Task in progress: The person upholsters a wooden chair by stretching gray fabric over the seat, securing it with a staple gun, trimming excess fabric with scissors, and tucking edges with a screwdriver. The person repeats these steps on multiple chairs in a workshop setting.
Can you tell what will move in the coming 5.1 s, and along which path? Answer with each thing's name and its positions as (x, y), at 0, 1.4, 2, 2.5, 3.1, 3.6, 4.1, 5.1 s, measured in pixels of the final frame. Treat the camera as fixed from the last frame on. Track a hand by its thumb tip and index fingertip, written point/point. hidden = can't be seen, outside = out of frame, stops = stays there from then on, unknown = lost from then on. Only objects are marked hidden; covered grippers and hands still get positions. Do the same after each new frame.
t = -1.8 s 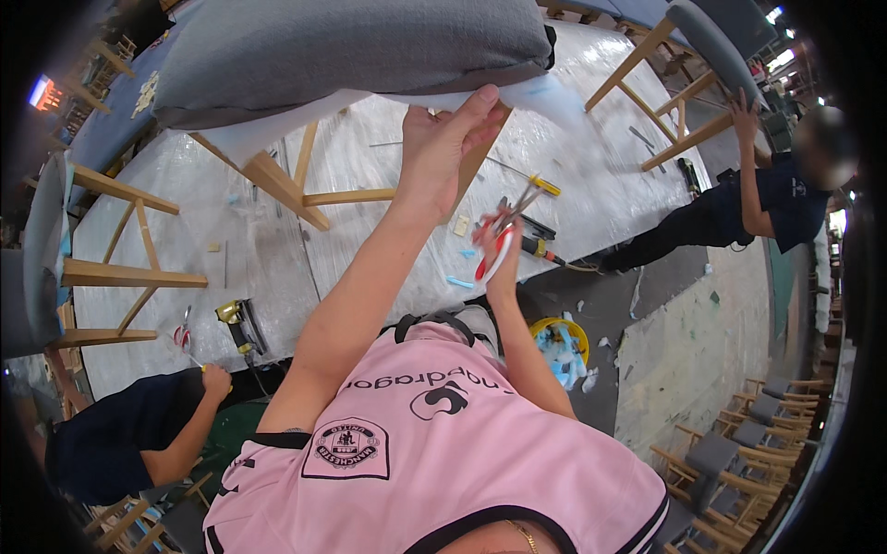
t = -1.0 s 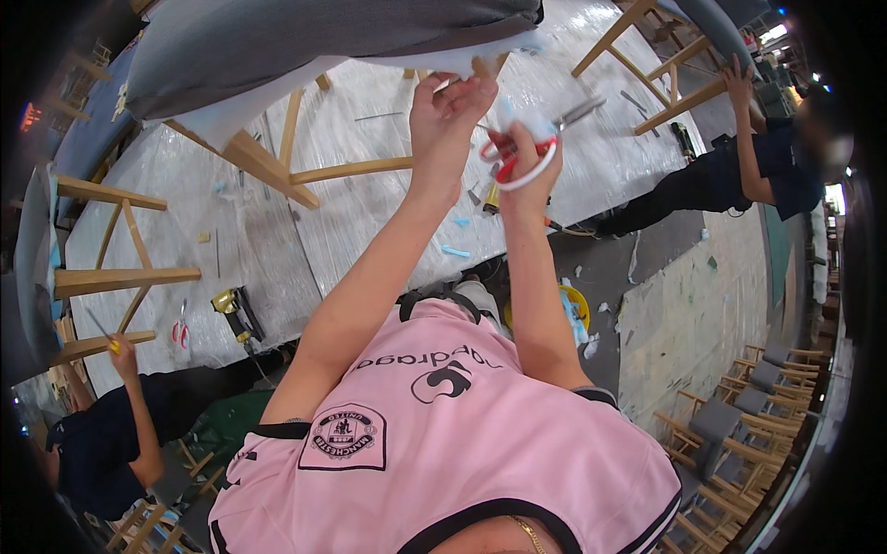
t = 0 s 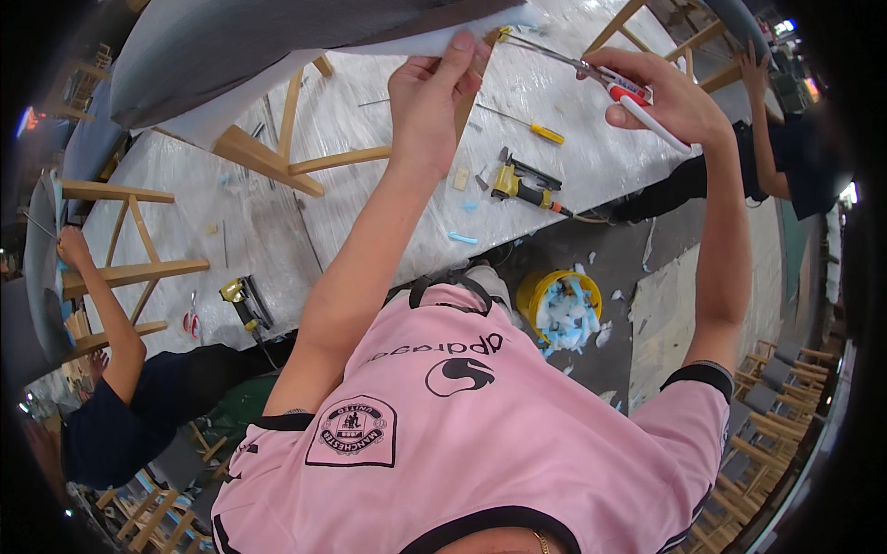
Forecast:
wooden chair with gray upholstered seat: (312, 42) (324, 45) outside outside outside outside outside outside
red and white scissors: (617, 90) (565, 183) (460, 229) stops
left hand: (464, 39)/(473, 45) (494, 174)/(486, 158) outside unknown
right hand: (598, 127)/(586, 64) (549, 176)/(548, 162) (449, 191)/(454, 186) outside outside outside outside outside

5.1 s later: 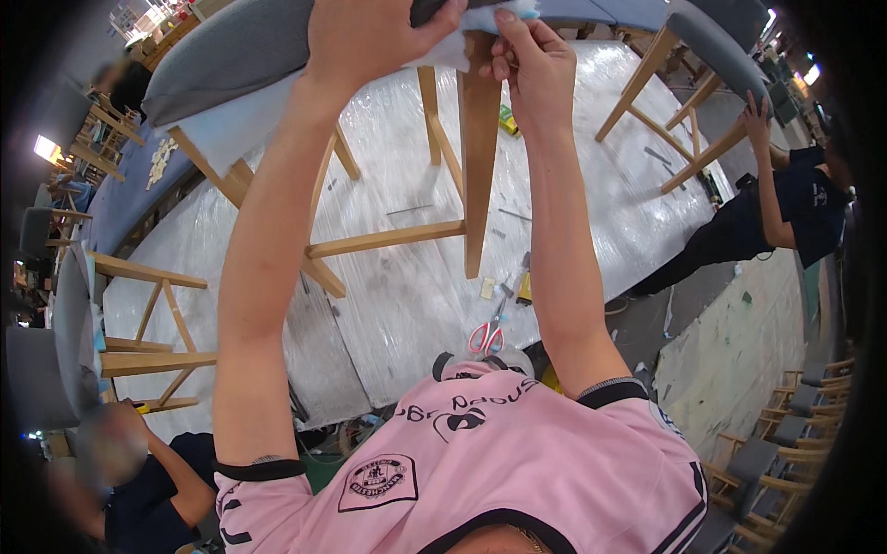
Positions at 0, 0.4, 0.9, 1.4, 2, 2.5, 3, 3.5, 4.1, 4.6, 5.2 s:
wooden chair with gray upholstered seat: (340, 69) (352, 42) (353, 33) (386, 19) (415, 42) (430, 91) (427, 132) (431, 180) (463, 176) (439, 159) (429, 143)
red and white scissors: (489, 332) (489, 332) (489, 332) (489, 332) (489, 332) (488, 336) (485, 332) (541, 301) (620, 138) (603, 140) (581, 207)
left hand: (455, 0)/outside outside outside outside outside (493, 90)/(489, 19) (523, 196)/(521, 133) (542, 248)/(516, 226) (537, 206)/(539, 193) (546, 187)/(549, 176) (509, 206)/(512, 194)
right hand: (505, 13)/(495, 31) (545, 20)/(514, 40) outside/(474, 14) (497, 6)/(470, 19) (513, 189)/(509, 188) (492, 331)/(479, 326) (478, 351)/(476, 345) (542, 315)/(536, 288) (619, 160)/(544, 123) (605, 146)/(544, 117) (569, 210)/(560, 205)

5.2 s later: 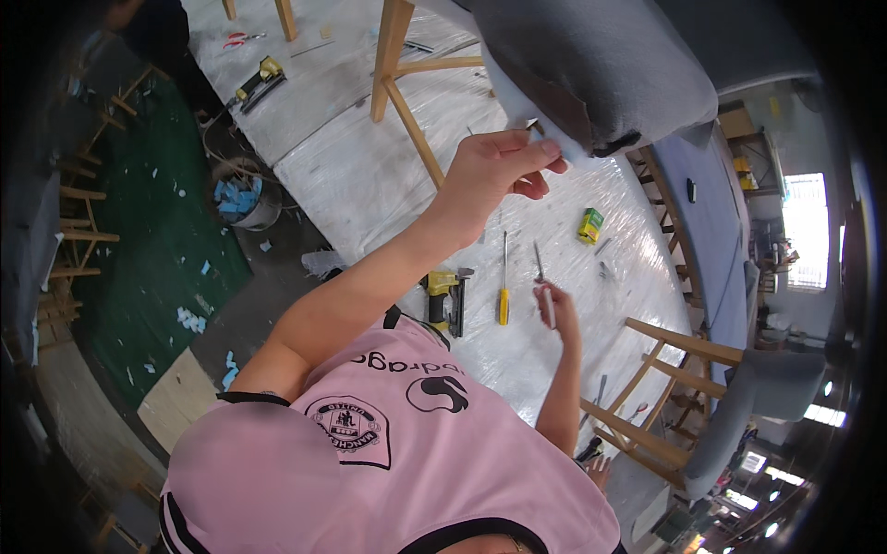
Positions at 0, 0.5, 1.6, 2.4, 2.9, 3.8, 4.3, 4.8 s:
wooden chair with gray upholstered seat: (575, 69) (573, 65) (566, 75) (558, 82) (562, 78) (533, 44) (503, 49) (509, 45)
red and white scissors: (546, 294) (510, 313) (513, 321) (513, 321) (499, 316) (490, 310) (425, 202) (453, 173)
left hand: (550, 143)/(558, 156) (514, 130)/(523, 130) (531, 150)/(524, 131) (500, 160)/(493, 156) (458, 155)/(453, 145) (519, 94)/(534, 97) (531, 138)/(551, 118) (528, 133)/(550, 117)
right hand: (534, 291)/(535, 282) (497, 304)/(503, 299) (587, 161)/(552, 174) (543, 168)/(500, 199) (485, 315)/(492, 307) (474, 315)/(493, 310) (413, 188)/(446, 185) (444, 154)/(478, 160)

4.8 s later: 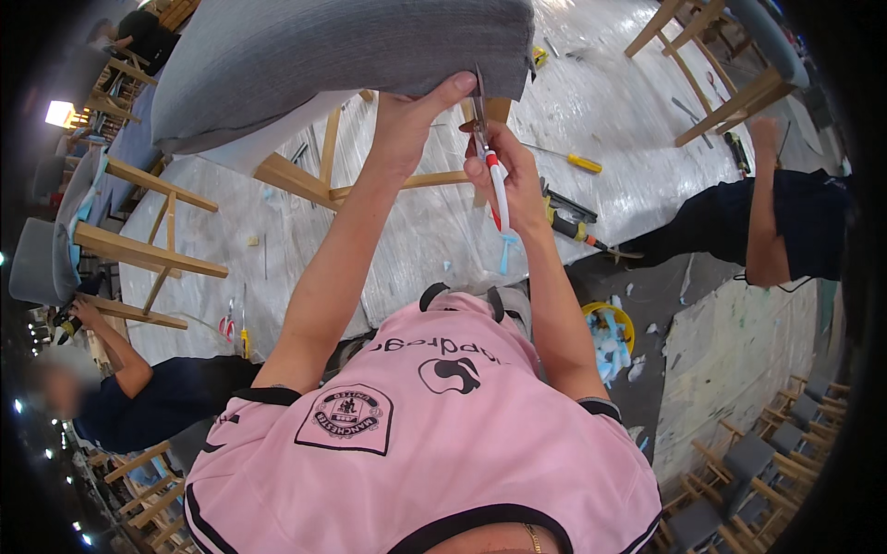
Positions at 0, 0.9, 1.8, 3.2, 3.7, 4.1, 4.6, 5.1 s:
wooden chair with gray upholstered seat: (353, 66) (351, 64) (348, 54) outside outside outside outside outside
red and white scissors: (491, 163) (482, 248) hidden hidden hidden hidden (479, 242) (479, 242)
left hand: (469, 80)/(450, 53) (469, 77)/(453, 58) outside outside unknown
right hand: (458, 164)/(466, 134) (470, 245)/(480, 229) (468, 79)/(457, 62) outside outside outside (504, 201)/(494, 203) (559, 200)/(550, 216)

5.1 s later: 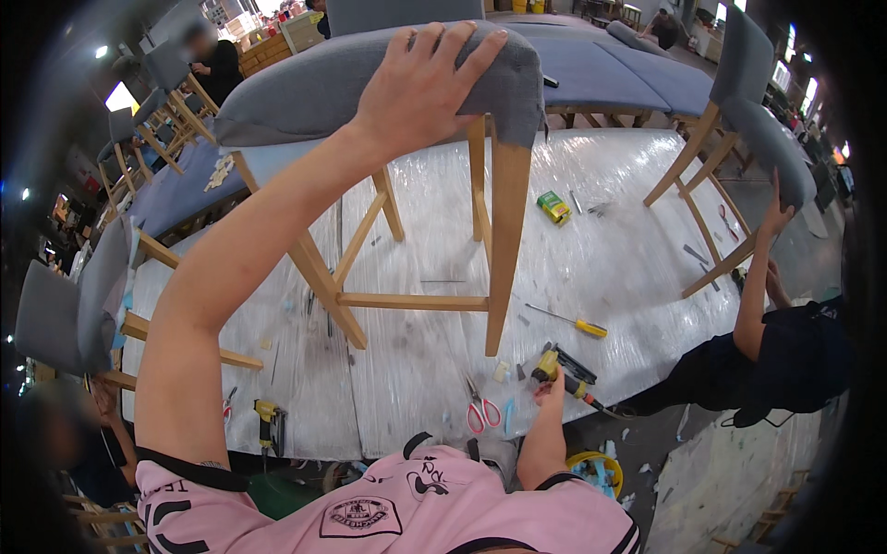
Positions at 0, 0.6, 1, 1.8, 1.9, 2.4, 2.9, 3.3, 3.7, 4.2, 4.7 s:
wooden chair with gray upholstered seat: (388, 132) (387, 146) (380, 137) (385, 139) (388, 143) (385, 228) (398, 253) (388, 233) (435, 253) stops
red and white scissors: (480, 407) (480, 407) (480, 407) (480, 407) (480, 407) (480, 407) (480, 407) (482, 408) (523, 373) (538, 344) (506, 346)
yellow and black pneumatic staple gun: (563, 371) (585, 307) (483, 238) (484, 231) (517, 280) (571, 370) stops
left hand: (478, 108)/(511, 39) (485, 114)/(514, 33) (484, 104)/(514, 34) (476, 120)/(524, 53) (479, 128)/(525, 59) (379, 305)/(357, 260) (377, 328)/(325, 321) (437, 380)/(426, 381) (430, 364)/(419, 382) (420, 360)/(411, 388) (416, 361)/(412, 390)
right hand: (565, 363)/(554, 377) (543, 286)/(577, 287) (461, 230)/(481, 214) (465, 209)/(488, 190) (480, 249)/(509, 230) (559, 367)/(559, 362) (487, 415)/(499, 411) (479, 418)/(483, 408) (498, 397)/(482, 374) (480, 386)/(436, 339) (461, 385)/(436, 348)

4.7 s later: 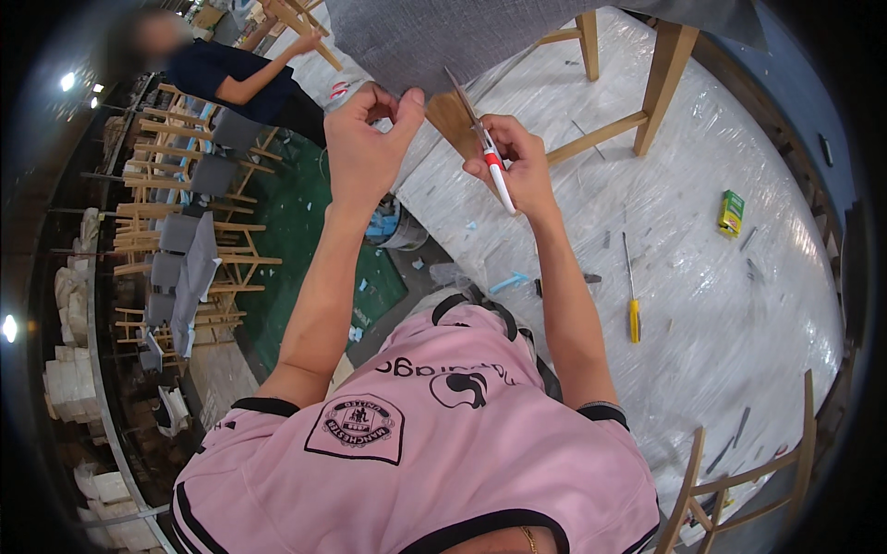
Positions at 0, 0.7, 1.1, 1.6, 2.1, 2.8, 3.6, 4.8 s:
wooden chair with gray upholstered seat: (520, 35) (524, 34) (522, 36) (511, 41) (497, 39) (500, 39) (473, 49) outside
red and white scissors: (488, 150) (573, 246) (582, 246) (582, 246) (582, 246) (582, 246) (582, 246) hidden
left hand: (417, 96)/(399, 119) (439, 88)/(422, 56) (427, 66)/(417, 56) (433, 66)/(406, 37) (420, 34)/outside (452, 61)/outside (422, 14)/outside (494, 116)/(452, 95)
right hand: (457, 170)/(477, 130) (569, 224)/(577, 217) (445, 85)/(456, 86) (444, 78)/(460, 89) (471, 77)/(466, 80) (441, 70)/(441, 61) (444, 74)/(445, 58) (582, 147)/(580, 142)

